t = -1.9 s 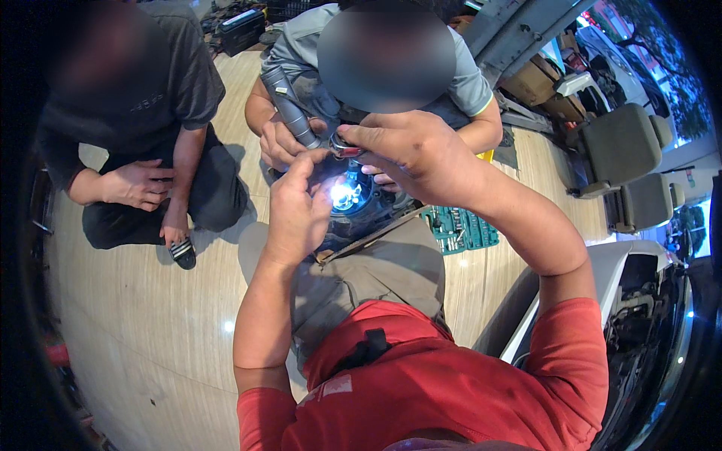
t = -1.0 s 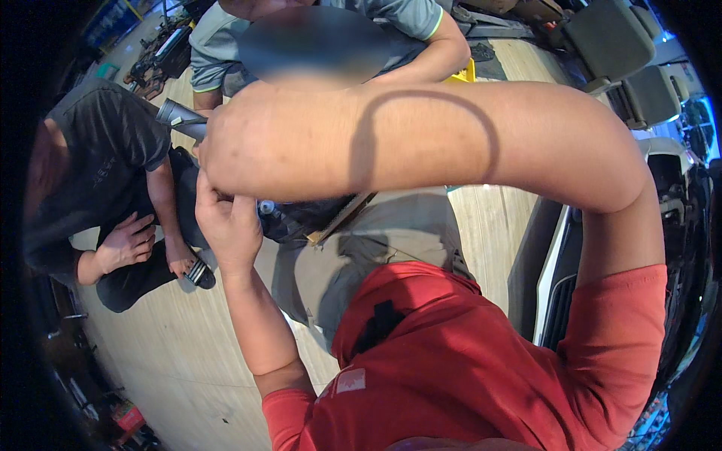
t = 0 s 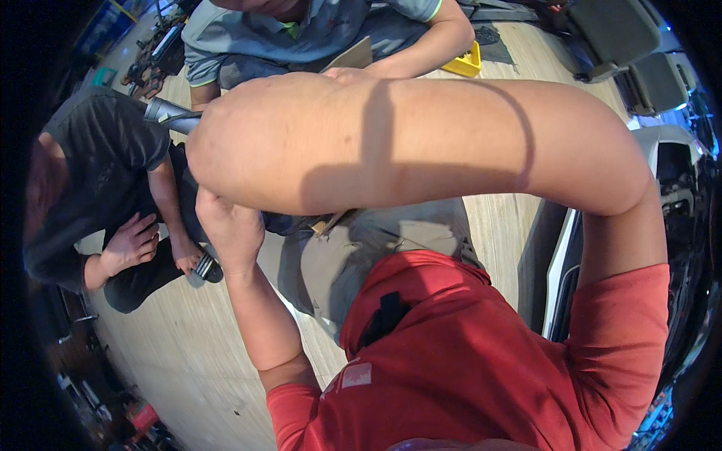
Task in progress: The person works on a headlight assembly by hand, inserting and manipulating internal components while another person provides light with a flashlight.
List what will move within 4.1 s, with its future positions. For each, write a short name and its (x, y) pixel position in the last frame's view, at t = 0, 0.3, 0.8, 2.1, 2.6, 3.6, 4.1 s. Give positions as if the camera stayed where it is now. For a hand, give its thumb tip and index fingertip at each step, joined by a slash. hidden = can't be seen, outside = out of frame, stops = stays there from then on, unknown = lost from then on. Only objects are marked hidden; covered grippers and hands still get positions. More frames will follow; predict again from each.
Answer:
left hand: (254, 171)/(235, 155) (258, 164)/(253, 156) (264, 168)/(260, 156) (260, 176)/(230, 163) (260, 171)/(248, 160) (267, 173)/(256, 157) (271, 168)/(261, 163)
right hand: (257, 188)/(242, 169) (258, 174)/(235, 153) (237, 153)/(246, 138) (272, 178)/(265, 154) (257, 175)/(252, 158) (252, 166)/(248, 150) (246, 164)/(244, 150)

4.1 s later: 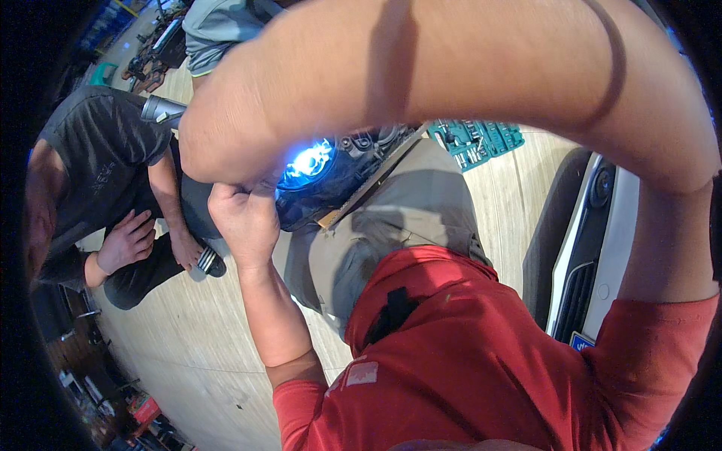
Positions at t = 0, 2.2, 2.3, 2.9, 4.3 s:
left hand: (277, 162)/(266, 156) (281, 164)/(260, 143) (281, 164)/(261, 143) (278, 166)/(274, 152) (365, 202)/(364, 183)
right hand: (249, 158)/(248, 143) (250, 164)/(248, 156) (250, 163)/(249, 155) (252, 155)/(253, 138) (429, 179)/(423, 132)

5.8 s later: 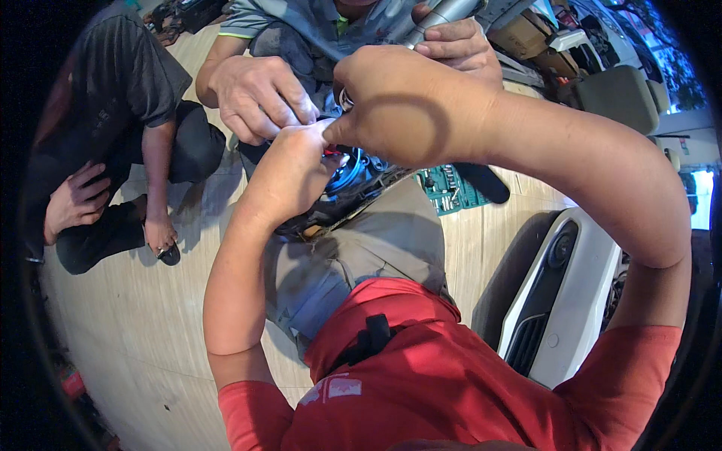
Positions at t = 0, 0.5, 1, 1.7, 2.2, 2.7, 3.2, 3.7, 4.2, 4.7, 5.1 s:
ratchet wrench with black extension bit: (345, 103) (329, 113) (284, 109) (217, 174) (330, 125) (354, 125) (326, 112) (318, 127) (318, 114) (326, 117) (333, 118)
left hand: (333, 159)/(339, 141) (328, 197)/(307, 167) (327, 203)/(308, 196) (323, 201)/(308, 184) (349, 155)/(358, 139) (357, 165)/(365, 143) (345, 159)/(356, 133) (364, 165)/(357, 135) (362, 158)/(350, 134) (350, 162)/(357, 124) (348, 157)/(357, 124)
right hand: (352, 144)/(354, 112) (362, 129)/(359, 110) (369, 128)/(355, 96) (396, 141)/(361, 129) (397, 131)/(359, 102) (387, 116)/(378, 110) (364, 131)/(351, 109) (390, 133)/(363, 110) (381, 139)/(375, 109) (373, 141)/(371, 109) (375, 153)/(359, 109)

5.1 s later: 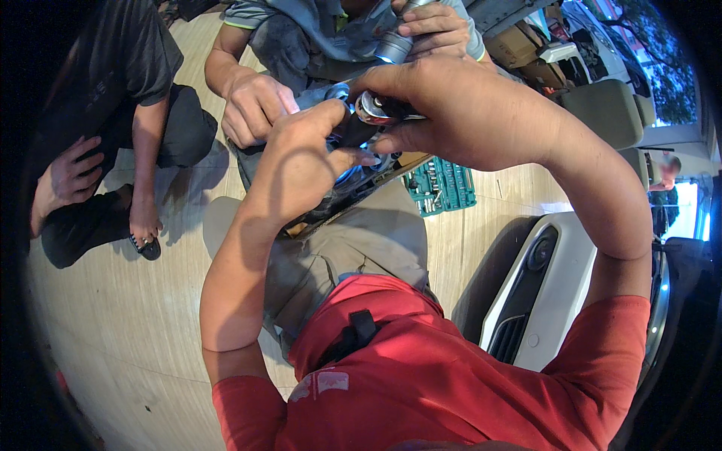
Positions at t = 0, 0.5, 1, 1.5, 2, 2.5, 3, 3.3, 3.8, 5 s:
ratchet wrench with black extension bit: (376, 109) (379, 122) (517, 74) (494, 245) (421, 270) (425, 254) stops
left hand: (348, 152)/(358, 121) (335, 155)/(319, 114) (268, 186)/(263, 170) (307, 163)/(320, 141) (187, 224)/(166, 209) (251, 243)/(227, 230) (243, 203)/(220, 206) (244, 197)/(223, 203) (245, 195)/(225, 201) (249, 195)/(227, 195)
right hand: (382, 149)/(369, 106) (368, 151)/(378, 122) (446, 134)/(460, 99) (501, 241)/(495, 249) (425, 262)/(419, 268) (435, 225)/(433, 225) (348, 166)/(348, 162) (339, 159)/(342, 161) (325, 160)/(330, 161) (313, 162)/(309, 162)

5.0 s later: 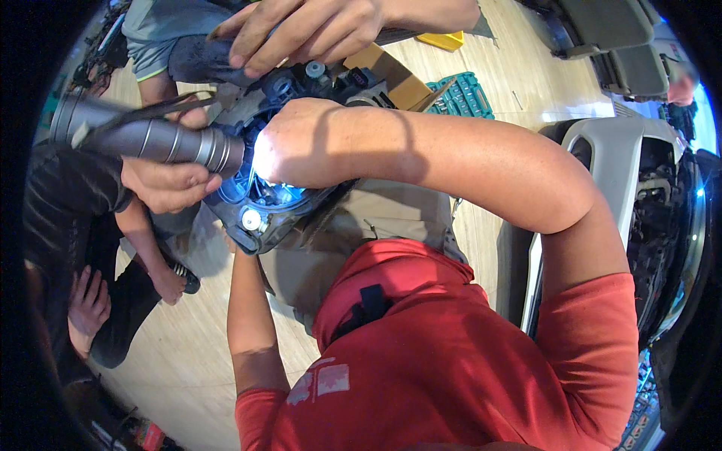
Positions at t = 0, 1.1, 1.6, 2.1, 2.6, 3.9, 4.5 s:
left hand: (253, 200)/(233, 208) (248, 206)/(230, 215) (247, 207)/(230, 215) (254, 207)/(231, 211) (247, 225)/(239, 220) (331, 225)/(299, 171) (316, 218)/(303, 180)
right hand: (283, 175)/(282, 172) (347, 135)/(322, 121) (305, 138)/(310, 136) (292, 136)/(305, 133) (304, 143)/(299, 141) (309, 152)/(305, 148) (316, 155)/(309, 153)

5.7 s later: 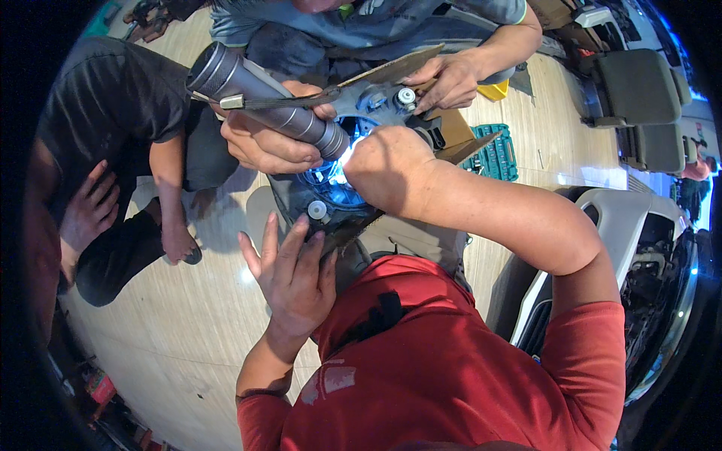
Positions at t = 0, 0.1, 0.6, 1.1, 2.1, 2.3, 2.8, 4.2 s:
left hand: (323, 257)/(317, 236) (325, 254)/(317, 235) (323, 252)/(315, 228) (320, 256)/(314, 231) (326, 261)/(319, 238) (327, 259)/(321, 236) (327, 255)/(320, 234) (353, 226)/(348, 174)
right hand: (367, 178)/(371, 178) (363, 174)/(368, 175) (386, 163)/(378, 158) (383, 172)/(381, 168) (378, 164)/(381, 160) (372, 166)/(376, 162) (368, 172)/(370, 166) (445, 257)/(449, 259)

